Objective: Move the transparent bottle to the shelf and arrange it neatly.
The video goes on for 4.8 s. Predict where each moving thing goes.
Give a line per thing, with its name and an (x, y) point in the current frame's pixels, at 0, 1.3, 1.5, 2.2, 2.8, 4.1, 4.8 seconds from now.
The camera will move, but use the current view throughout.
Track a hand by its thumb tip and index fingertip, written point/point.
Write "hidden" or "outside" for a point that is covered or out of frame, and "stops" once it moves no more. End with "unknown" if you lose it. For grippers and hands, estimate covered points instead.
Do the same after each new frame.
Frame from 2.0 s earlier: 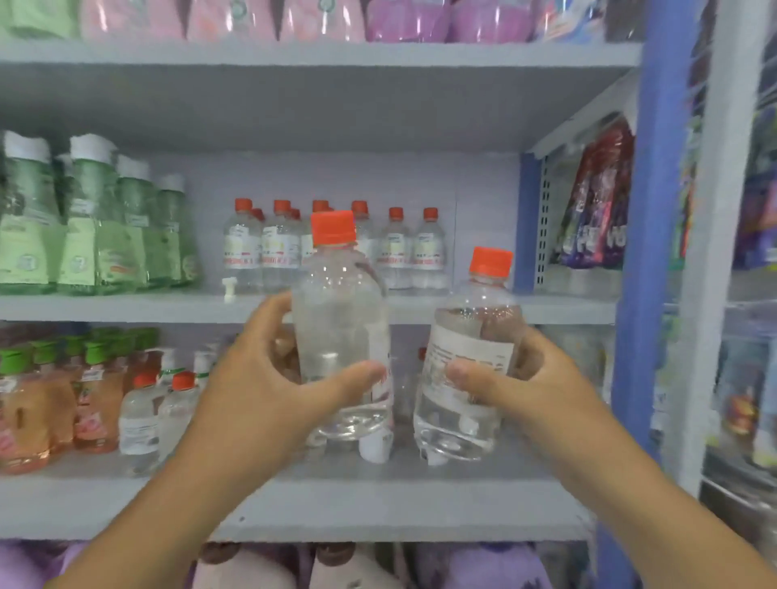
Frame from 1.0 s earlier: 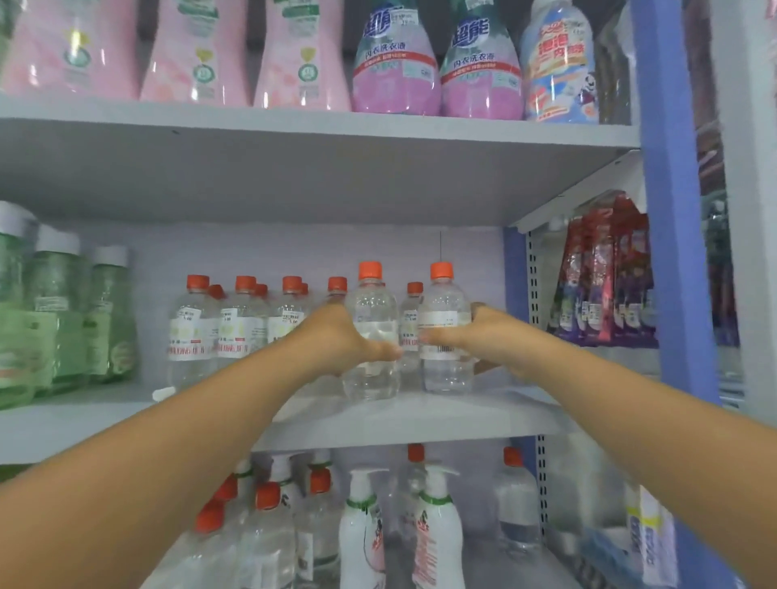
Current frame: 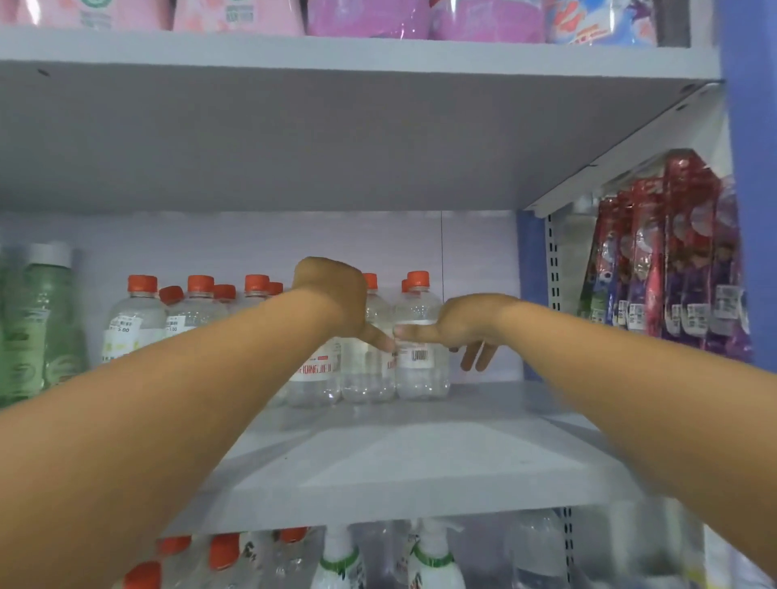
clear bottle with orange cap: (368, 346) (369, 343) (370, 342) (369, 342) (368, 341) (319, 359) (319, 359)
left hand: (401, 338)/(335, 316) (381, 278)/(369, 283) (377, 277)/(372, 281) (376, 281)/(371, 280) (381, 283)/(360, 291) (189, 316)/(178, 284) outside
right hand: (391, 328)/(433, 334) (403, 278)/(408, 284) (402, 275)/(410, 287) (404, 280)/(412, 285) (406, 280)/(412, 286) (292, 295)/(311, 270) outside

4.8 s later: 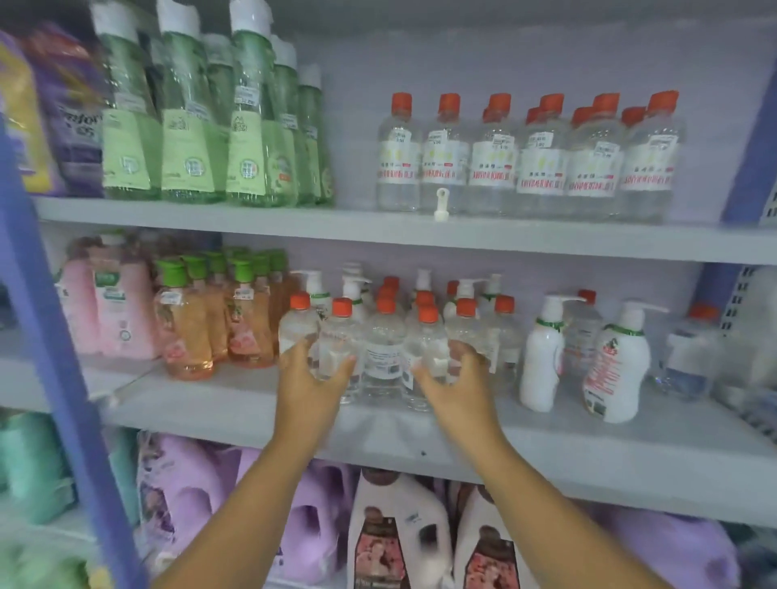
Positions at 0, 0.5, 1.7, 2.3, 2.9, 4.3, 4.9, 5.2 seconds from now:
clear bottle with orange cap: (341, 351) (347, 353) (613, 146) (602, 160) (599, 161) (605, 160) stops
clear bottle with orange cap: (426, 356) (432, 359) (771, 141) (684, 158) (676, 161) (680, 159) stops
left hand: (353, 357)/(321, 331) (369, 366)/(332, 357) (695, 136)/(584, 119) (662, 158)/(571, 129) (625, 183)/(572, 157) (617, 202)/(573, 148) (631, 202)/(574, 157) (632, 201)/(577, 154)
right hand: (412, 363)/(445, 339) (406, 374)/(449, 352) (736, 135)/(774, 141) (664, 167)/(679, 160) (671, 175)/(692, 158) (665, 195)/(681, 168) (662, 196)/(683, 167) (661, 200)/(683, 173)

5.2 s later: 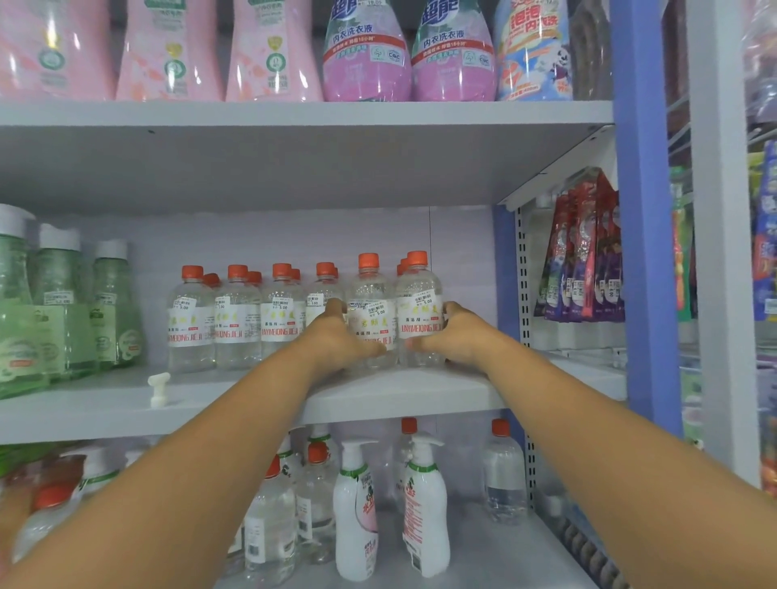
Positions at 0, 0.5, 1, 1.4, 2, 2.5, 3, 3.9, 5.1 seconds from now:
clear bottle with orange cap: hidden hidden (173, 534) (173, 534) (188, 533) outside (29, 331) (252, 319) (266, 319)
clear bottle with orange cap: hidden hidden (269, 518) (269, 518) (261, 527) (254, 584) (225, 375) (303, 317) (319, 318)
left hand: (384, 349)/(347, 308) (384, 347)/(345, 304) (237, 405)/(219, 348) (151, 555)/(117, 532) (196, 574)/(174, 538) outside/(142, 576) (40, 382)/(45, 297) (268, 337)/(254, 319) (278, 325)/(263, 305)
right hand: (405, 347)/(425, 320) (406, 348)/(424, 320) (367, 352)/(400, 303) (228, 552)/(281, 508) (219, 560)/(256, 533) outside/(260, 550) (141, 415)/(238, 326) (263, 332)/(314, 283) (299, 263)/(324, 274)

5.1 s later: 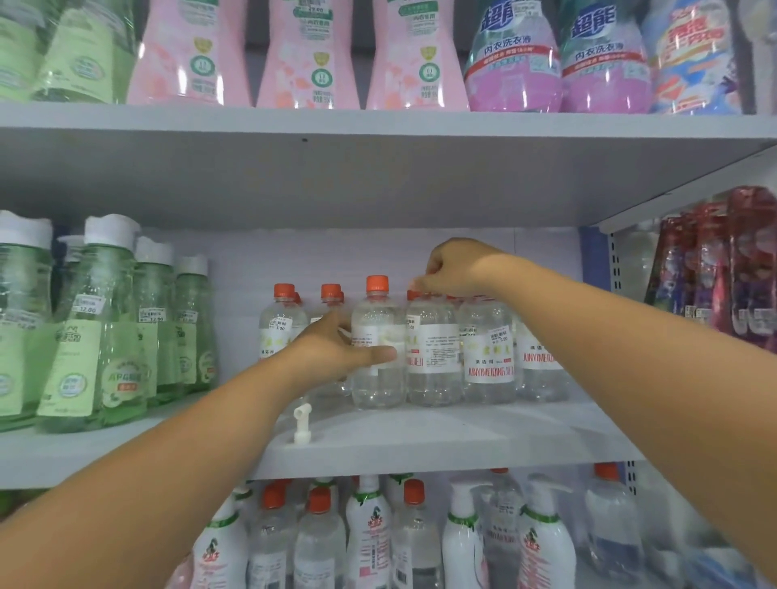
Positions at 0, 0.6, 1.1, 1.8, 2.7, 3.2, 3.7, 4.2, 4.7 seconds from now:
clear bottle with orange cap: (541, 352) (541, 352) (541, 352) (541, 352) (539, 337) (539, 334) (541, 316) stops
clear bottle with orange cap: (318, 546) (318, 546) (318, 546) (318, 546) (318, 546) (318, 546) (318, 546) (318, 565) outside
clear bottle with orange cap: (415, 539) (415, 539) (415, 539) (415, 539) (415, 539) (415, 539) (415, 539) (413, 545) outside
left hand: (396, 351)/(368, 327) (386, 359)/(367, 333) (396, 345)/(362, 329) (381, 351)/(369, 330) (385, 355)/(366, 334) (388, 350)/(362, 332) (286, 551)/(267, 531) (324, 499)/(319, 511) (284, 577)/(270, 566)
right hand: (411, 283)/(434, 295) (412, 284)/(424, 292) (413, 284)/(427, 291) (414, 282)/(426, 292) (532, 310)/(536, 309) (528, 311)/(549, 298) (385, 545)/(399, 510) (403, 492)/(408, 498) (379, 581)/(387, 550)

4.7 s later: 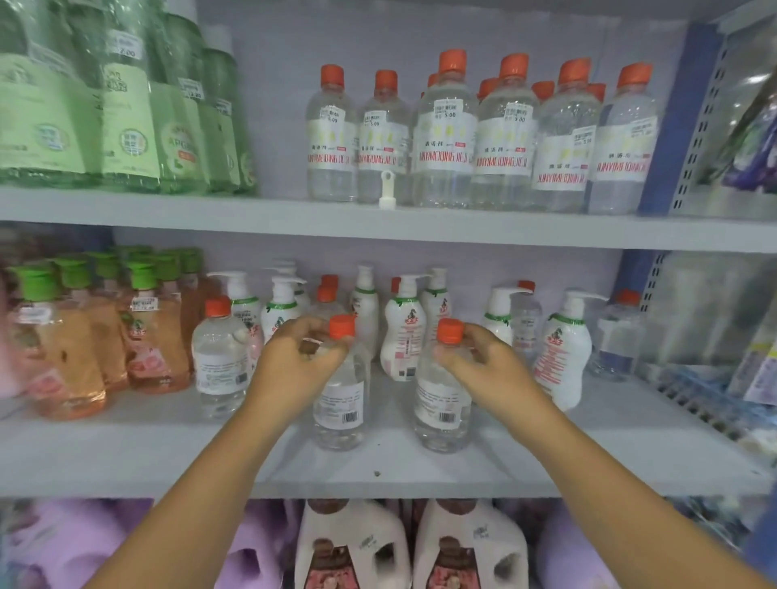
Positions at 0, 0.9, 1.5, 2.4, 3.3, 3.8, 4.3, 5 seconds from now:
clear bottle with orange cap: (341, 384) (276, 267) (314, 126) (328, 137) (325, 137) (326, 135) (327, 135) (325, 128)
clear bottle with orange cap: (444, 386) (455, 314) (403, 108) (387, 133) stops
left hand: (352, 340)/(340, 331) (284, 220)/(254, 100) (353, 76)/(315, 50) (326, 109)/(325, 69) (334, 168)/(314, 137) (332, 178)/(319, 148) (334, 172)/(322, 147) (198, 156)/(155, 113)
right hand: (433, 347)/(439, 328) (458, 293)/(425, 236) (363, 49)/(396, 57) (355, 104)/(383, 68) (378, 51)/(374, 56) (381, 58)/(390, 80) (375, 63)/(392, 76) (412, 165)/(423, 120)

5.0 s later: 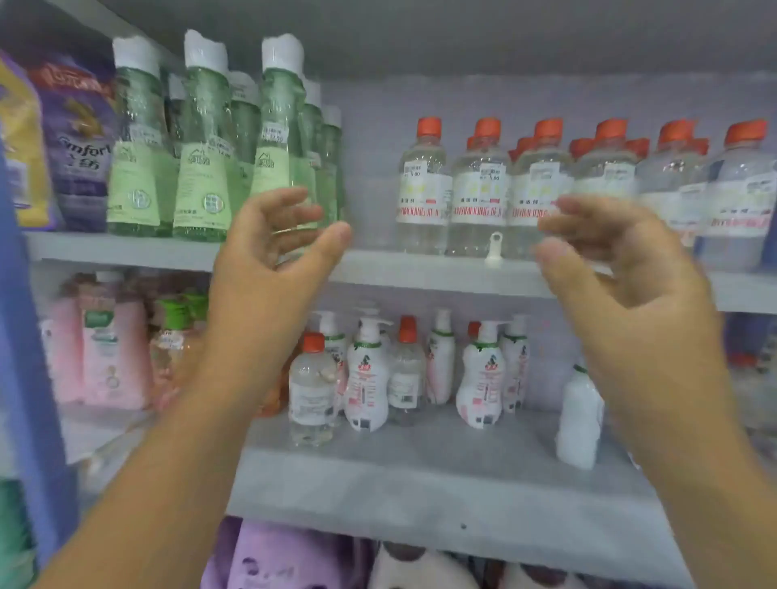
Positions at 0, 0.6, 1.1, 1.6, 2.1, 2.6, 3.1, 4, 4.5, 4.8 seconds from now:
clear bottle with orange cap: (313, 390) (317, 385) (335, 410) (578, 436) outside (701, 198) (687, 199) (696, 199) (703, 197) (691, 198)
clear bottle with orange cap: (407, 374) (405, 379) (434, 409) outside outside outside outside outside outside outside
left hand: (348, 229)/(311, 193) (332, 423)/(306, 385) (352, 444)/(330, 404) (724, 574)/(622, 416) outside outside/(712, 195) outside/(687, 205) (772, 215)/(693, 192) outside/(713, 196) outside/(680, 188)
right hand: (548, 242)/(555, 202) (382, 381)/(414, 354) (414, 416)/(429, 391) outside/(748, 399) outside outside outside outside outside outside

